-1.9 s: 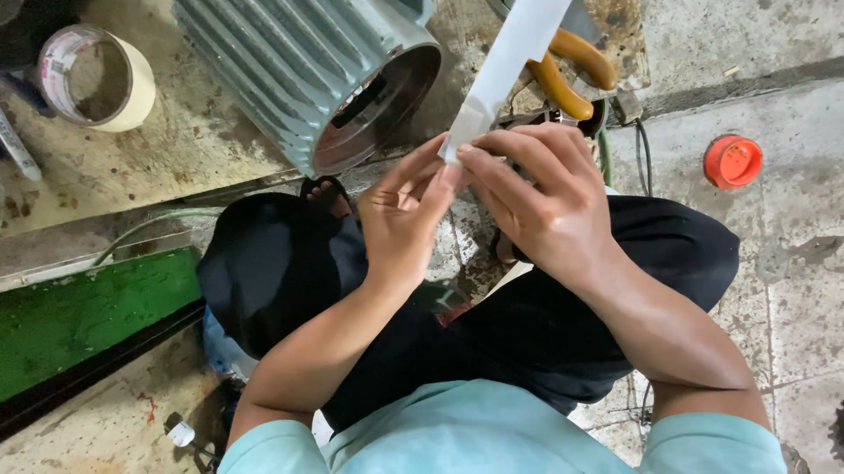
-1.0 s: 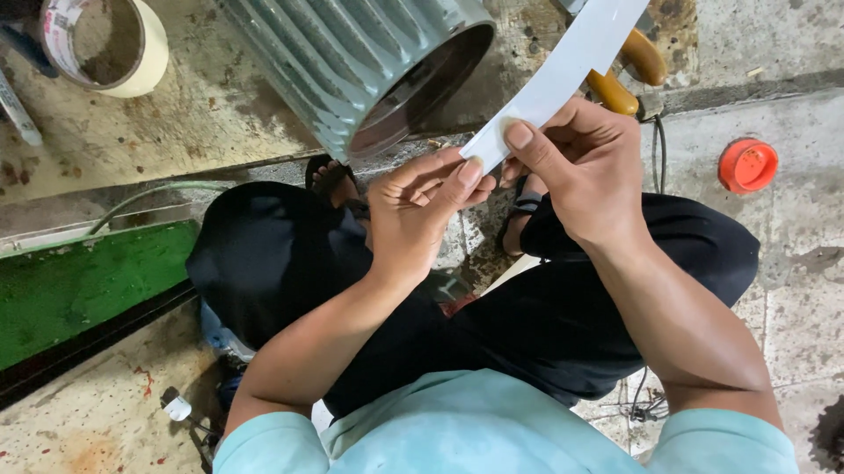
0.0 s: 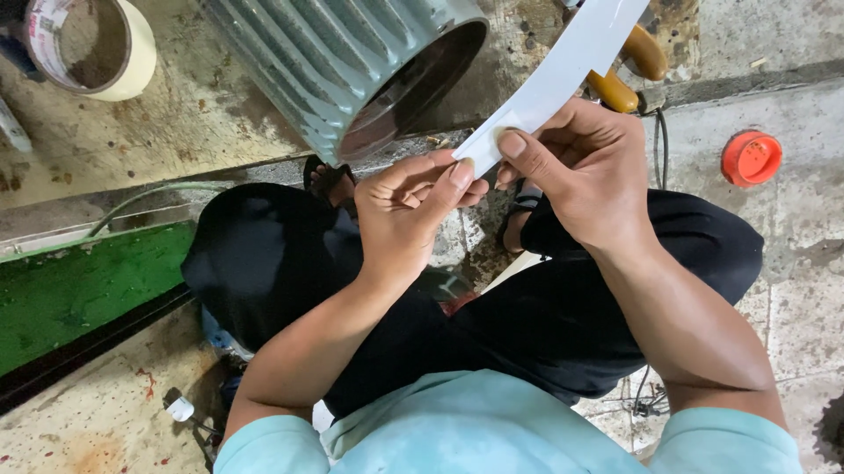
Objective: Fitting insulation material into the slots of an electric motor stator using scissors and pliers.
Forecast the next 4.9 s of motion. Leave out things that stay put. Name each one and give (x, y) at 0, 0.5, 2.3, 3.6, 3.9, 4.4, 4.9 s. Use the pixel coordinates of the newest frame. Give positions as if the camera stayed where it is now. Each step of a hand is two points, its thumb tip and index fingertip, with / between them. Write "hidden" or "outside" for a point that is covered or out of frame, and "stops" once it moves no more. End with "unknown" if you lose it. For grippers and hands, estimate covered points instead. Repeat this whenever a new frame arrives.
long white insulation strip: (562, 71) (564, 71) (554, 66) (518, 49) (547, 54) stops
small white insulation template: (483, 146) (484, 147) (471, 143) (465, 125) (479, 135) stops
metal scissors with orange grip: hidden hidden (757, 2) (564, 185) (564, 183) (558, 182) (554, 184)
left hand: (461, 183)/(456, 160) (460, 183)/(455, 163) (448, 162)/(450, 143) (445, 154)/(442, 130) (456, 161)/(456, 132) (466, 153)/(461, 134) (465, 152)/(461, 133)
right hand: (507, 146)/(507, 131) (509, 142)/(513, 135) outside (571, 217)/(573, 229) (572, 208)/(562, 223) (562, 208)/(574, 234) (555, 206)/(576, 235)

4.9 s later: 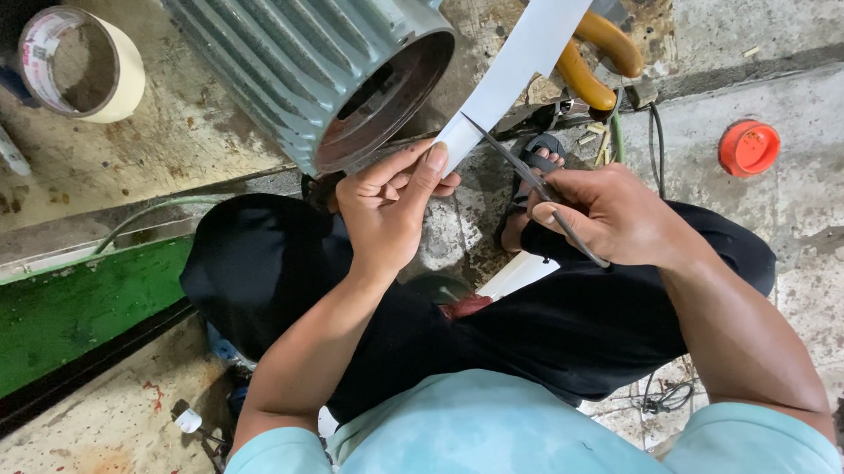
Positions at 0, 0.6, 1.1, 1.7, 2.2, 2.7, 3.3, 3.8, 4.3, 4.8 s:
long white insulation strip: (518, 63) (522, 63) (577, 22) (665, 19) hidden hidden hidden hidden hidden hidden
small white insulation template: (458, 138) (463, 137) (474, 137) (483, 148) (511, 186) (485, 159) (491, 162) (492, 162) (491, 161) (456, 136)
small white insulation piece: hidden hidden hidden hidden (513, 169) (488, 134) (495, 140) (497, 139) (494, 139) (472, 123)
metal scissors with orange grip: (534, 182) (533, 174) (650, 136) outside (572, 143) (542, 104) (538, 104) (534, 100) (531, 96) (549, 182)
left hand: (444, 155)/(439, 138) (448, 153)/(446, 136) (450, 167)/(450, 137) (463, 169)/(468, 138) (492, 190)/(486, 164) (468, 176)/(466, 146) (471, 176)/(470, 143) (472, 179)/(467, 145) (469, 178)/(466, 147) (437, 159)/(430, 137)
right hand: (535, 203)/(558, 230) (533, 196)/(553, 226) (617, 143)/(604, 135) outside (531, 182)/(560, 174) (504, 173)/(518, 136) (502, 179)/(521, 140) (506, 173)/(524, 149) (502, 169)/(526, 153) (540, 225)/(543, 227)

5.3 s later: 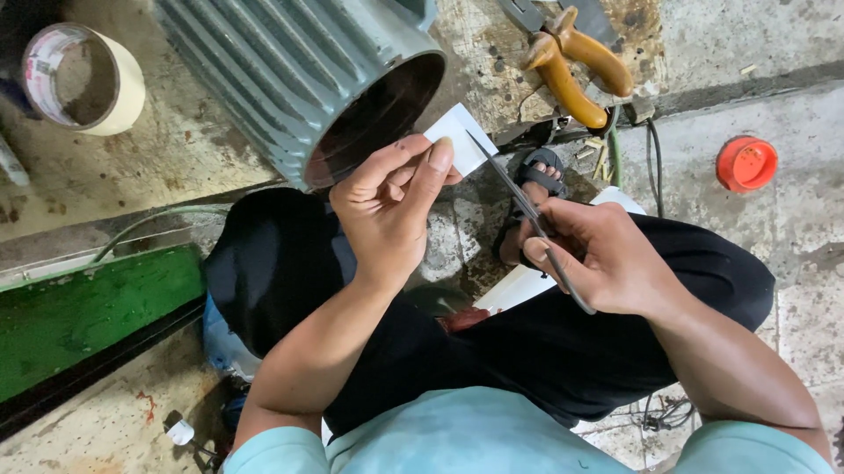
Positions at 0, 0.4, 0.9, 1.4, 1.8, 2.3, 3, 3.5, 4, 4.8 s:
small white insulation template: (455, 142) (454, 142) (453, 143) (467, 155) (478, 166) (480, 169) (484, 165) (475, 121) (539, 28) (502, 59)
small white insulation piece: (470, 129) (468, 130) (466, 130) (481, 143) (489, 150) (491, 153) (488, 162) (502, 148) (477, 123) (485, 187)
metal scissors with orange grip: (527, 211) (528, 210) (526, 210) (526, 210) (528, 209) (525, 211) (616, 126) (607, 39) outside outside
left hand: (442, 164)/(431, 147) (438, 167)/(428, 147) (436, 168)/(426, 148) (450, 180)/(436, 157) (459, 187)/(449, 162) (459, 186)/(451, 163) (466, 183)/(457, 159) (487, 151)/(468, 114) (454, 153)/(447, 119) (473, 188)/(466, 166)
right hand: (530, 248)/(532, 257) (527, 243)/(529, 259) (523, 248)/(528, 258) (522, 247)/(519, 259) (523, 246)/(518, 252) (516, 248)/(515, 251) (577, 192)/(556, 173) outside (571, 48)/(568, 28) (502, 188)/(496, 174)

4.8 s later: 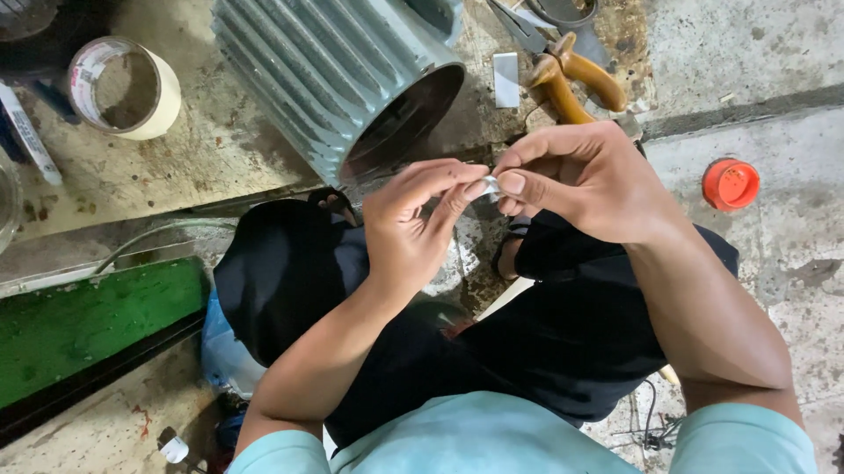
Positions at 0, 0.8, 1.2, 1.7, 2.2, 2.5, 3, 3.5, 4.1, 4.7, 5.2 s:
small white insulation piece: (492, 187) (484, 187) (478, 179) (474, 176) (483, 157) (479, 154) (471, 158) (474, 161) (485, 172) (497, 184) (503, 173)
yellow-handled pliers: (563, 71) (563, 71) (563, 71) (563, 71) (560, 71) (602, 71) (524, 186) (537, 188) (552, 191) (566, 168) (601, 134)
left hand: (481, 187)/(476, 167) (469, 184)/(466, 165) (484, 181)/(465, 155) (468, 172)/(471, 157) (472, 175)/(471, 143) (472, 176)/(467, 142) (463, 178)/(457, 150) (469, 180)/(463, 153) (481, 189)/(478, 161) (502, 194)/(478, 158) (494, 181)/(500, 145)
right hand: (508, 187)/(502, 176) (485, 177)/(484, 167) (491, 160)/(491, 151) (476, 182)/(491, 168) (539, 101)/(565, 38) (604, 111)/(605, 29) (522, 215)/(500, 164) (515, 216)/(510, 165) (525, 216)/(518, 167) (520, 218)/(519, 156) (550, 168)/(541, 111)

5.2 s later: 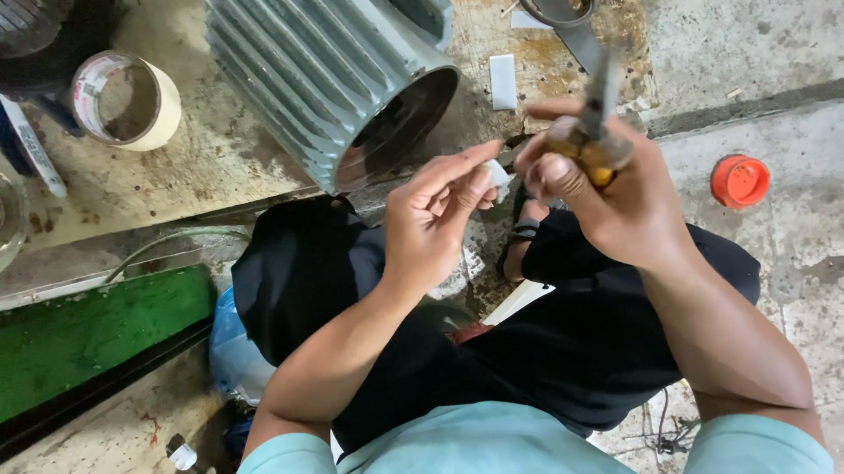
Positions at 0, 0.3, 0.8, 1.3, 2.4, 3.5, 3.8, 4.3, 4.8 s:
small white insulation piece: (496, 176) (514, 187) (506, 185) (503, 182) (479, 151) (479, 153) (489, 189) (486, 177) (507, 190)
yellow-handled pliers: (589, 137) (567, 150) (557, 185) (554, 165) (528, 185) (564, 64) (572, 62) stops
left hand: (487, 185)/(492, 148) (503, 194)/(504, 172) (493, 185)/(490, 167) (496, 185)/(490, 158) (474, 167)/(467, 136) (467, 167)/(476, 132) (485, 182)/(491, 124) (490, 178)/(477, 156) (493, 178)/(490, 154)
right hand: (542, 171)/(532, 113) (526, 188)/(522, 183) (511, 188)/(516, 173) (510, 184)/(510, 160) (505, 210)/(491, 177) (531, 97)/(578, 20) (499, 204)/(495, 200) (489, 169)/(502, 153) (508, 161)/(511, 141)

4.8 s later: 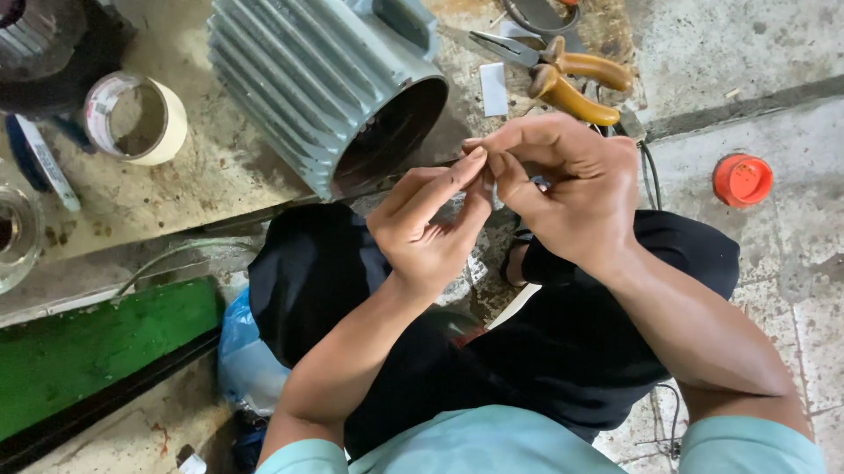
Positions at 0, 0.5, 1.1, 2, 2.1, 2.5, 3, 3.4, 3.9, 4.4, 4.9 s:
small white insulation piece: (494, 191) (499, 176) (457, 163) (482, 179) (483, 178) (446, 158) (459, 181) (426, 167) hidden hidden hidden
gray ribbed motor stator: (327, 84) (327, 84) (327, 84) (327, 84) (327, 84) (327, 84) (327, 84) (327, 84) (334, 83) (341, 81) (327, 57)
left hand: (482, 180)/(477, 156) (489, 182)/(481, 165) (455, 181)/(432, 161) (470, 176)/(461, 161) (469, 175)/(465, 166) (437, 179)/(425, 151) (445, 196)/(429, 163) (413, 213)/(395, 185) unknown
right hand: (495, 163)/(496, 143) (513, 160)/(496, 150) (482, 171)/(494, 151) (486, 157)/(465, 151) (491, 154)/(464, 154) (453, 165)/(456, 148) (454, 215)/(448, 184) (439, 184)/(442, 163) (398, 103)/(388, 97) (402, 106)/(405, 108) (398, 125)/(405, 103)

